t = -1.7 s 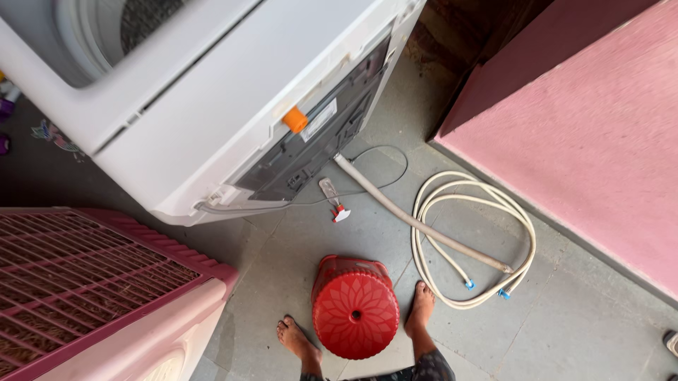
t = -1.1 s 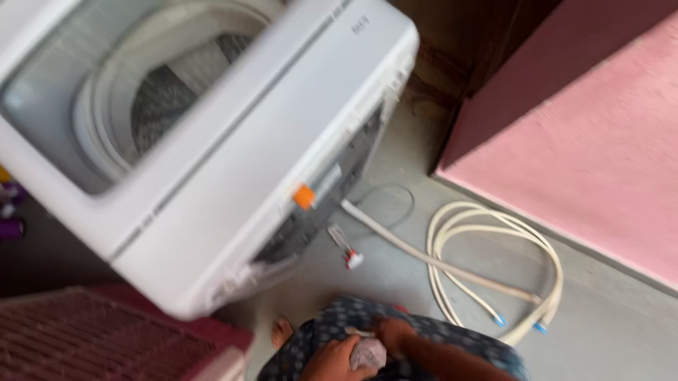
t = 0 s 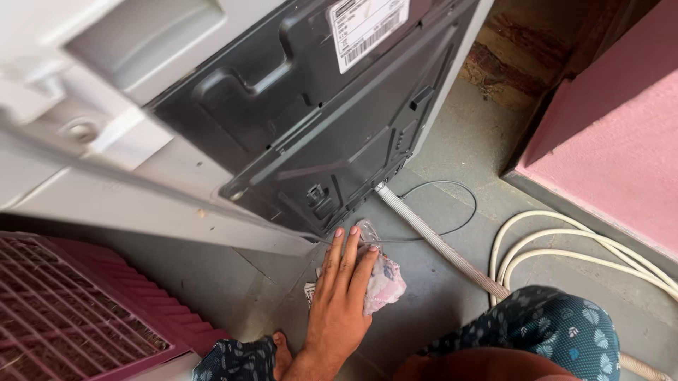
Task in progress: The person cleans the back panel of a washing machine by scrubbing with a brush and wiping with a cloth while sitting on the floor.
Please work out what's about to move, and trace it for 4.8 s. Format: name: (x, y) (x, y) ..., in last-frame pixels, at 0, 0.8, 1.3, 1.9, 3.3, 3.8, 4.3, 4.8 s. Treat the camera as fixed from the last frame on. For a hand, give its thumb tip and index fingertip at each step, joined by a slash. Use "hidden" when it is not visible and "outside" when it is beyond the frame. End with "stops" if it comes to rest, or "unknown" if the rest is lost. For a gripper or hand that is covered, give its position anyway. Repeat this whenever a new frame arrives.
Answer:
clear spray bottle with white and red trigger: (368, 234) (368, 234) (368, 234) (366, 245) (405, 269) (415, 236) (389, 267) (402, 250)
white and orange toothbrush: hidden (400, 243) (356, 297) (350, 318) (388, 320) (358, 315) (327, 306) (329, 307)
pale pink and navy cloth: (379, 284) (327, 300) (373, 293) (361, 308) (406, 320) (388, 310) (346, 296) (349, 299)
left hand: (364, 288)/(370, 249) (329, 282)/(307, 261) (361, 280)/(366, 259) (355, 310)/(358, 275) (401, 301)/(390, 272) (373, 303)/(367, 265) (335, 294)/(331, 267) (339, 295)/(337, 269)
right hand: (365, 349)/(360, 336) (409, 259)/(399, 246) (393, 274)/(392, 261) (374, 285)/(381, 258) (394, 293)/(423, 244) (416, 239)/(411, 218) (374, 263)/(372, 249) (389, 236)/(387, 242)

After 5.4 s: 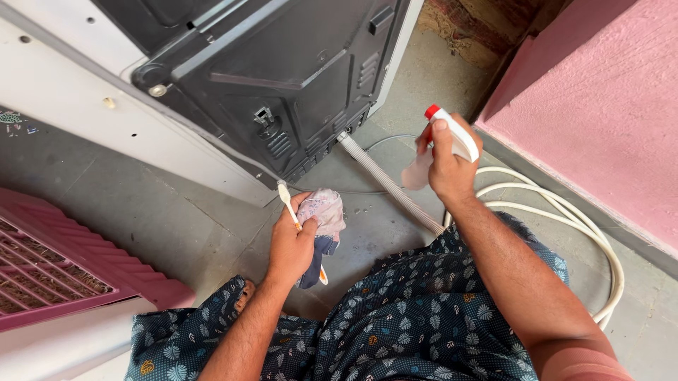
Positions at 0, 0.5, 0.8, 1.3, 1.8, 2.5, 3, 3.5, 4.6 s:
clear spray bottle with white and red trigger: (436, 151) (434, 168) (430, 194) (398, 202) (394, 208) (424, 184) (431, 165) (492, 126) (512, 110)
white and orange toothbrush: (302, 232) (291, 223) (288, 220) (303, 230) (301, 233) (317, 232) (327, 231) (328, 232) (333, 188)
pale pink and navy cloth: (322, 225) (311, 218) (308, 215) (318, 228) (315, 231) (332, 230) (344, 229) (347, 231) (360, 179)
left hand: (312, 220)/(313, 195) (301, 211)/(300, 189) (299, 209)/(295, 187) (311, 221)/(308, 204) (308, 224)/(306, 208) (327, 224)/(326, 205) (337, 224)/(340, 205) (339, 223)/(345, 203) (344, 175)/(352, 147)
right hand: (438, 122)/(425, 131) (419, 150)/(416, 163) (418, 168)/(412, 183) (396, 173)/(387, 190) (385, 178)/(379, 194) (428, 149)/(414, 161) (437, 131)/(418, 144) (511, 93)/(482, 92) (514, 69)/(477, 84)

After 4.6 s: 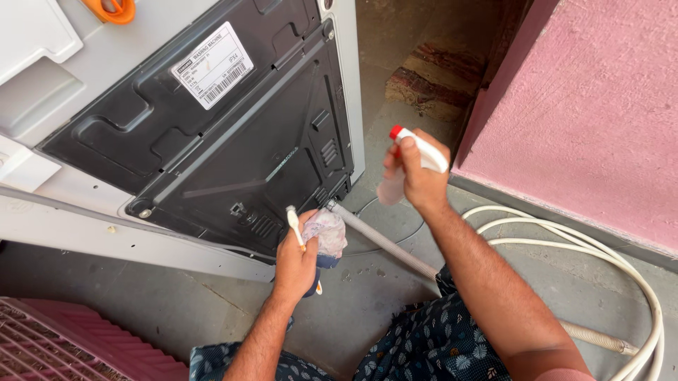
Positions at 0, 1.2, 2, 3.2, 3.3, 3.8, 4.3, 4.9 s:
clear spray bottle with white and red trigger: (408, 169) (351, 224) (434, 194) (461, 203) stops
white and orange toothbrush: (304, 250) (281, 267) (260, 281) (291, 271) (300, 272) (329, 265) (365, 193) (370, 205)
pale pink and navy cloth: (325, 238) (302, 259) (286, 271) (312, 262) (315, 258) (327, 284) (348, 217) (359, 226)
left hand: (311, 238)/(314, 213) (290, 256)/(292, 233) (273, 264)/(277, 245) (302, 254)/(301, 236) (308, 253)/(306, 233) (327, 275)/(321, 249) (228, 323)/(229, 325) (325, 317)/(321, 311)
right hand: (407, 138)/(392, 150) (330, 213)/(340, 225) (431, 186)/(434, 184) (341, 247)/(348, 228) (321, 295)/(333, 264) (333, 287)/(330, 263) (357, 217)/(350, 203) (366, 225)/(368, 208)

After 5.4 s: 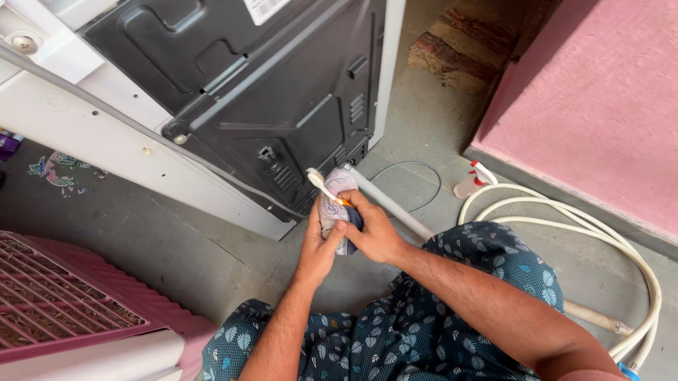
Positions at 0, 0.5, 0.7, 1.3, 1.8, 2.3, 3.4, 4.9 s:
white and orange toothbrush: (339, 200) (320, 182) (322, 184) (318, 165) (316, 172) (314, 179) (331, 192) (279, 214)
pale pink and navy cloth: (339, 207) (305, 219) (297, 230) (306, 238) (311, 221) (314, 231) (324, 257) (322, 277)
thin grey power cord: (297, 215) (297, 215) (297, 215) (268, 234) (273, 241) (271, 240) (295, 245) (295, 243)
left hand: (337, 220)/(327, 194) (297, 210)/(286, 200) (294, 214)/(264, 206) (304, 223)/(262, 221) (314, 233)/(300, 216) (309, 245)/(306, 224) (313, 257)/(314, 252) (315, 276)/(307, 262)
right hand: (343, 222)/(342, 197) (331, 183)/(326, 182) (323, 186)/(322, 183) (323, 163)/(318, 161) (321, 171)/(323, 166) (320, 177)/(322, 173) (334, 194)/(335, 191) (290, 213)/(285, 209)

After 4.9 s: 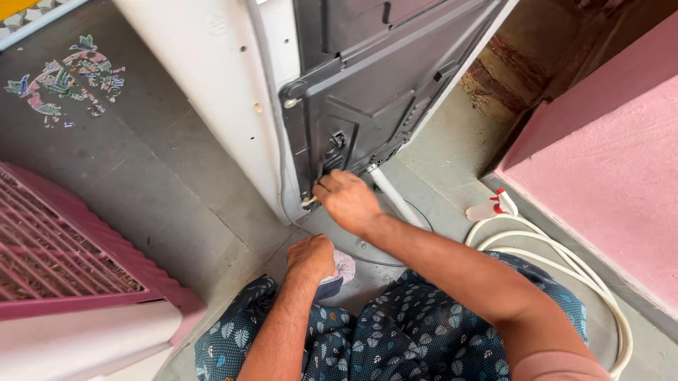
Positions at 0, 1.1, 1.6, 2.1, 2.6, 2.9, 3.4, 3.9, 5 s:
white and orange toothbrush: (316, 198) (332, 195) (341, 191) (354, 192) (363, 236) (341, 236) (325, 228) (318, 219) (318, 231)
pale pink and navy cloth: (337, 272) (331, 270) (330, 270) (326, 264) (324, 264) (325, 265) (326, 233) (316, 227) (304, 244)
thin grey power cord: (302, 230) (304, 229) (299, 226) (305, 225) (293, 225) (304, 225) (286, 212) (277, 204) (289, 218)
left hand: (331, 270)/(323, 253) (328, 273)/(322, 253) (328, 272)/(323, 250) (325, 264)/(320, 248) (324, 261)/(315, 251) (319, 271)/(316, 255) (311, 235)/(313, 222) (306, 233)/(305, 217) (300, 243)/(296, 228)
right hand: (327, 200)/(322, 194) (334, 191)/(333, 186) (354, 187)/(360, 181) (367, 188)/(374, 185) (374, 237)/(373, 239) (352, 248)/(350, 242) (326, 248)/(322, 244) (313, 237)/(309, 237) (322, 237)/(316, 239)

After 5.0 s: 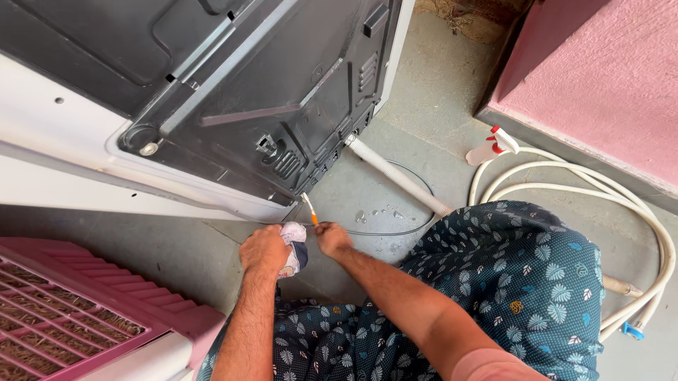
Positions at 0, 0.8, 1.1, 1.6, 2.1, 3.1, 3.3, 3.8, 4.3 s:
white and orange toothbrush: (315, 219) (330, 213) (318, 220) (327, 192) (329, 196) (344, 180) (315, 186) (352, 136) (344, 144)
pale pink and navy cloth: (293, 246) (298, 243) (300, 243) (300, 244) (304, 241) (298, 253) (300, 246) (312, 251) (324, 230)
left hand: (288, 246)/(281, 231) (293, 243)/(284, 226) (294, 244)/(285, 228) (295, 243)/(287, 229) (298, 241)/(290, 229) (298, 238)/(273, 227) (301, 233)/(272, 221) (319, 232)/(292, 224) (326, 216)/(300, 207)
right hand: (319, 225)/(315, 228) (336, 218)/(333, 221) (323, 230)/(319, 229) (338, 195)/(338, 191) (339, 196)/(341, 197) (337, 188)/(335, 198) (318, 201)/(312, 206) (338, 151)/(332, 160) (343, 153)/(335, 165)

